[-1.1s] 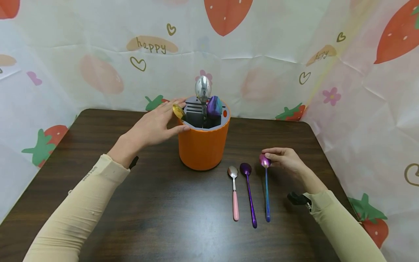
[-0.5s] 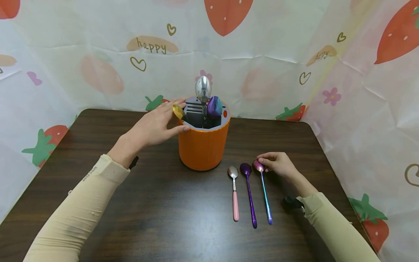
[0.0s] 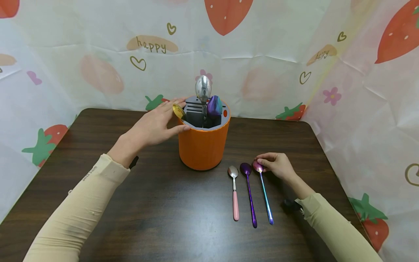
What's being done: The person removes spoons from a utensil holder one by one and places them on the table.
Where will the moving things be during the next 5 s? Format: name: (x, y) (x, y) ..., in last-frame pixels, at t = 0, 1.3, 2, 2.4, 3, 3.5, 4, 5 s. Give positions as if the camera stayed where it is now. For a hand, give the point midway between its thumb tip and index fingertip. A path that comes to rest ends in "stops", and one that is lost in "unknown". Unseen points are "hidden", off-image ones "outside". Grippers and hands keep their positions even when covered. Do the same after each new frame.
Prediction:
purple spoon with ornate handle: (214, 110) (214, 110) (214, 110) (214, 110) (214, 110) (214, 110) (215, 109) (229, 98)
right hand: (251, 158) (254, 145) (235, 113) (219, 103) (213, 102) (214, 103) (216, 99) (240, 79)

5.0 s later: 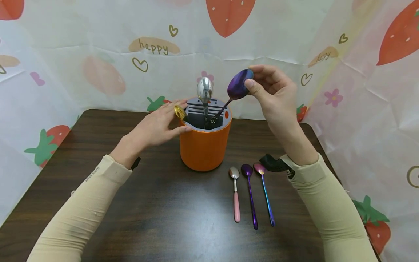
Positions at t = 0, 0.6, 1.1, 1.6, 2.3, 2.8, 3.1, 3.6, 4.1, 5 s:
purple spoon with ornate handle: (231, 99) (263, 96) (278, 112) (286, 133) (288, 172) (288, 183) (285, 186) (281, 191) stops
right hand: (241, 81) (278, 77) (291, 93) (292, 112) (281, 146) (278, 153) (273, 156) (267, 160) (266, 161) (269, 161)

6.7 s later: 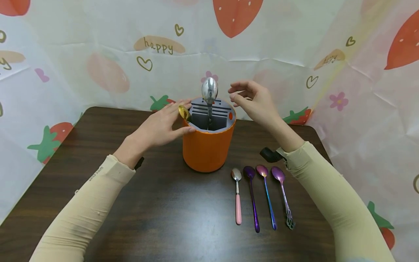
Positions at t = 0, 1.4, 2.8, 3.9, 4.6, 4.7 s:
silver spoon with dark patterned handle: (210, 112) (210, 111) (247, 76) (293, 127) (304, 171) (306, 175)
right hand: (227, 94) (207, 87) (260, 50) (302, 101) (298, 139) (297, 143)

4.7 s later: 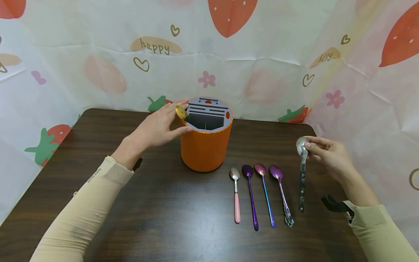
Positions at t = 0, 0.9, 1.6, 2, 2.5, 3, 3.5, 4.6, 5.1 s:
silver spoon with dark patterned handle: (302, 172) (301, 187) (299, 191) (300, 191) (299, 192) (301, 195) stops
right hand: (294, 141) (288, 156) (284, 160) (284, 160) (285, 159) (287, 139) (264, 116) (197, 111) (183, 111)

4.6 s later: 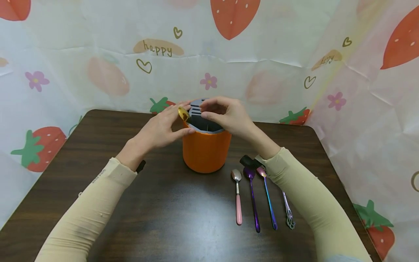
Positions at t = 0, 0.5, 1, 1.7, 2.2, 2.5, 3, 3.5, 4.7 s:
gold spoon: (185, 115) (185, 115) (183, 115) (190, 116) (198, 112) (206, 110) (222, 100) (252, 90) (306, 137)
right hand: (200, 113) (186, 112) (183, 112) (190, 112) (200, 104) (211, 96) (234, 82) (271, 71) (317, 116)

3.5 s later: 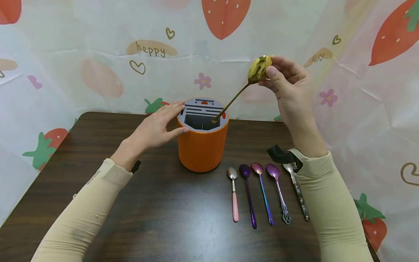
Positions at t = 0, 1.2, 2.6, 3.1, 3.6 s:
gold spoon: (244, 89) (298, 134) (314, 186) (311, 189) (310, 188)
right hand: (261, 69) (308, 113) (300, 155) (293, 159) (294, 158)

